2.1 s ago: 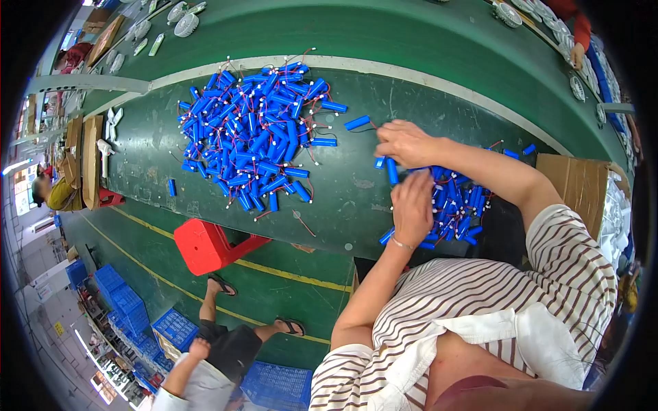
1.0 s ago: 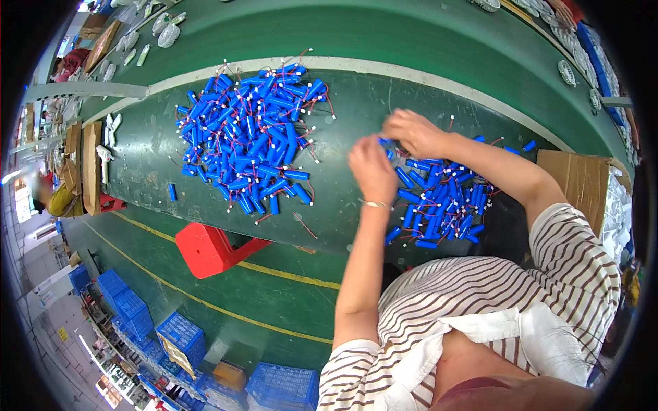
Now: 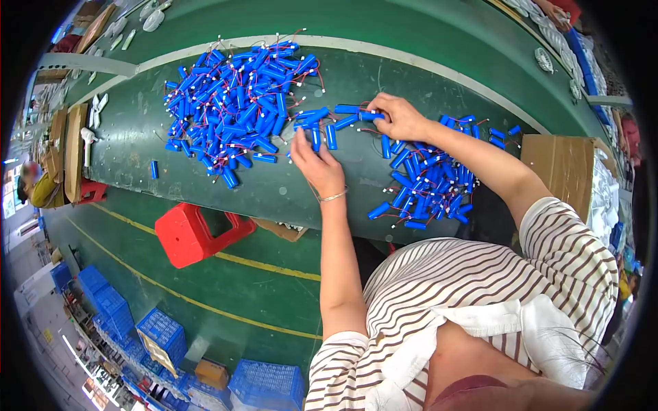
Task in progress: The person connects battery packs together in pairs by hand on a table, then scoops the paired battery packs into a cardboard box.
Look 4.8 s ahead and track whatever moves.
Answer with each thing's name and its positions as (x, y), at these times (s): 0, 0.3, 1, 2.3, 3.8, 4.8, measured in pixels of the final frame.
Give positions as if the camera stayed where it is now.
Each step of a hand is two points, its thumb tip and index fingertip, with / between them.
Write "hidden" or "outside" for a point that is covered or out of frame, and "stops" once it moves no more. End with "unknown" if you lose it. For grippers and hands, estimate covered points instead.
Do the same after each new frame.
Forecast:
blue battery pack: (370, 116) (391, 156) hidden hidden hidden hidden
blue battery pack: (347, 109) (347, 109) (367, 110) hidden hidden hidden
left hand: (321, 145)/(299, 129) (329, 164)/(321, 148) (401, 155)/(397, 135) (362, 159)/(355, 150) (375, 178)/(369, 171) (289, 154)/(277, 151)
right hand: (377, 121)/(368, 111) (402, 161)/(394, 149) (363, 115)/(357, 105) (374, 144)/(368, 131) (360, 85)/(355, 82) (365, 75)/(359, 76)

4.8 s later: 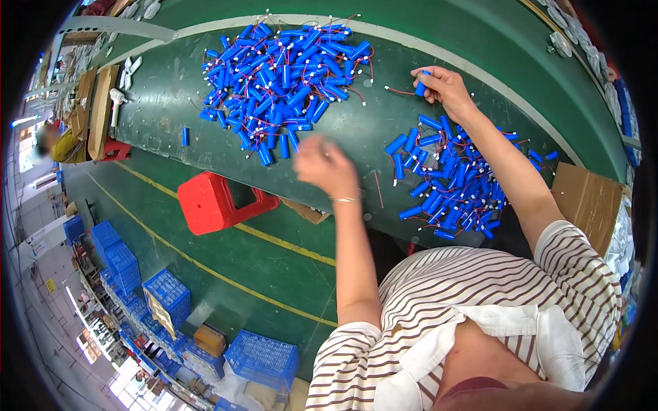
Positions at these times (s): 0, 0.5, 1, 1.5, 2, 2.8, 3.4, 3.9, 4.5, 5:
blue battery pack: (423, 83) (406, 95) (408, 95) (403, 100) (415, 106) (418, 97) (419, 95) (416, 94) (419, 92) (425, 82)
left hand: (332, 142)/(319, 136) (367, 166)/(353, 155) (332, 119)/(318, 106) (360, 132)/(349, 123) (398, 156)/(391, 146) (368, 115)/(356, 100) (370, 120)/(354, 107) (401, 147)/(392, 137) (374, 109)/(368, 99) (372, 103)/(372, 91)
right hand: (420, 74)/(413, 73) (403, 85)/(395, 84) (403, 87)/(396, 86) (399, 93)/(391, 91) (410, 101)/(401, 98) (415, 90)/(406, 87) (416, 88)/(407, 84) (413, 87)/(404, 84) (416, 86)/(407, 82) (422, 74)/(413, 73)

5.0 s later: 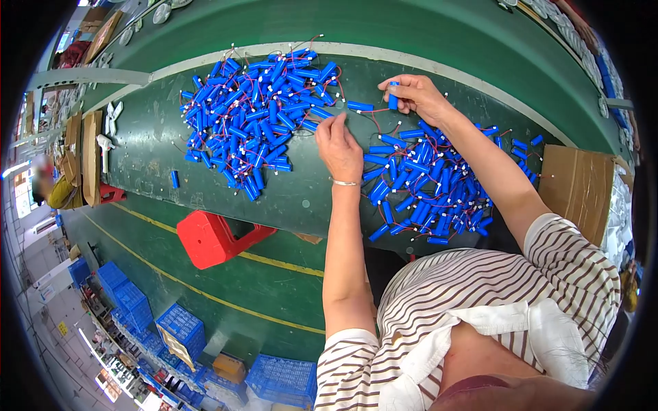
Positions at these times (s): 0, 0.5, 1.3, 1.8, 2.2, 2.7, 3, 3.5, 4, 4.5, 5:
blue battery pack: (394, 96) (383, 93) (358, 85) (402, 93) (410, 84) (409, 85) (407, 80) (392, 86) (385, 87) (397, 121) hidden
left hand: (345, 126)/(343, 114) (363, 109)/(352, 94) (360, 138)/(355, 126) (371, 138)/(363, 117) (382, 128)/(372, 117) (401, 137)/(390, 130) (411, 121)/(401, 111) (317, 139)/(295, 132) (379, 151)/(368, 146) (312, 91)/(291, 96) (313, 98)/(301, 100)
right hand: (390, 88)/(381, 88) (375, 91)/(371, 85) (361, 93)/(347, 78) (394, 99)/(388, 89) (401, 89)/(397, 81) (396, 83)/(393, 79) (393, 77)/(390, 73) (380, 85)/(377, 82) (373, 89)/(370, 85) (396, 132)/(398, 123) (337, 88)/(335, 78)

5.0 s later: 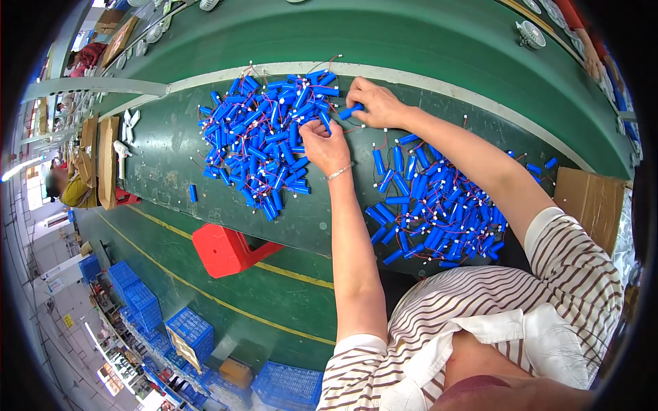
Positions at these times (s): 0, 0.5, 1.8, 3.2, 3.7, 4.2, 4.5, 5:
left hand: (332, 122)/(320, 124) (385, 157)/(383, 147) (351, 137)/(345, 130) (391, 148)/(385, 140) (393, 152)/(387, 142) (394, 141)/(386, 122) (401, 151)/(397, 135) (341, 86)/(326, 68)
right hand: (356, 112)/(353, 103) (357, 115)/(365, 106) (409, 151)/(402, 140) (350, 98)/(346, 79) (382, 114)/(381, 99) (402, 129)/(394, 120) (341, 115)/(335, 107) (374, 124)/(369, 116)

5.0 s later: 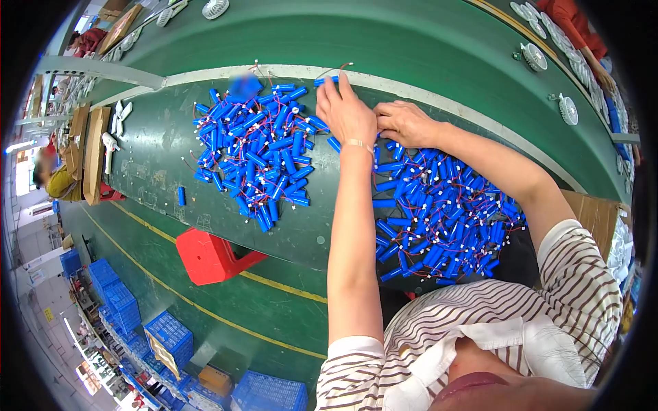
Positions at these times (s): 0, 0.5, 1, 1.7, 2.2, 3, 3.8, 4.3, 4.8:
blue battery pack: (327, 81) (401, 141) hidden hidden hidden hidden hidden hidden hidden
left hand: (353, 96)/(340, 74) (408, 144)/(386, 124) (426, 169)/(416, 148) (399, 157)/(371, 140) (419, 178)/(391, 159) (373, 150)/(361, 137) (370, 155)/(357, 139) (312, 137)/(302, 129) (349, 141)/(341, 132)
right hand: (382, 137)/(379, 129) (424, 146)/(425, 142) (359, 155)/(356, 153) (382, 126)/(376, 122) (316, 152)/(309, 143) (339, 125)/(329, 117) (356, 126)/(352, 122) (320, 108)/(308, 102) (345, 108)/(334, 106)

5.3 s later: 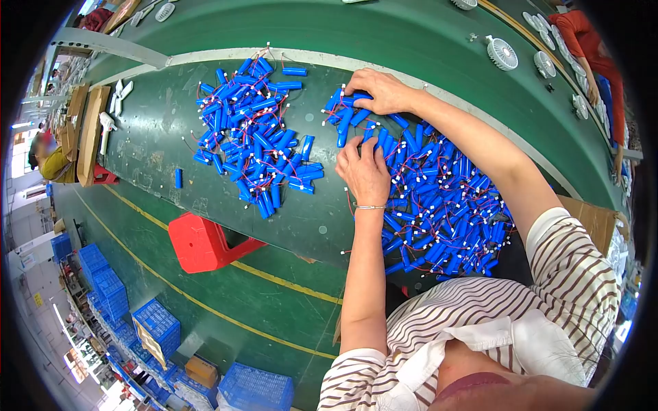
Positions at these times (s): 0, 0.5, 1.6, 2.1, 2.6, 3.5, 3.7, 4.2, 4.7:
blue battery pack: (294, 71) (294, 71) (294, 71) (294, 71) (303, 69) (335, 74) hidden hidden hidden
left hand: (379, 150)/(374, 139) (379, 150)/(374, 140) (372, 136)/(352, 125) (371, 118)/(353, 110) (378, 130)/(363, 120) (321, 180)/(307, 166) (314, 168)/(303, 163) (309, 173)/(286, 169) (336, 190)/(329, 181)
right hand: (357, 105)/(349, 93) (368, 112)/(368, 100) (386, 114)/(382, 107) (386, 110)/(378, 100) (311, 74)/(311, 65) (329, 85)/(327, 76) (313, 147)/(305, 140) (406, 152)/(398, 148) (329, 157)/(325, 145)

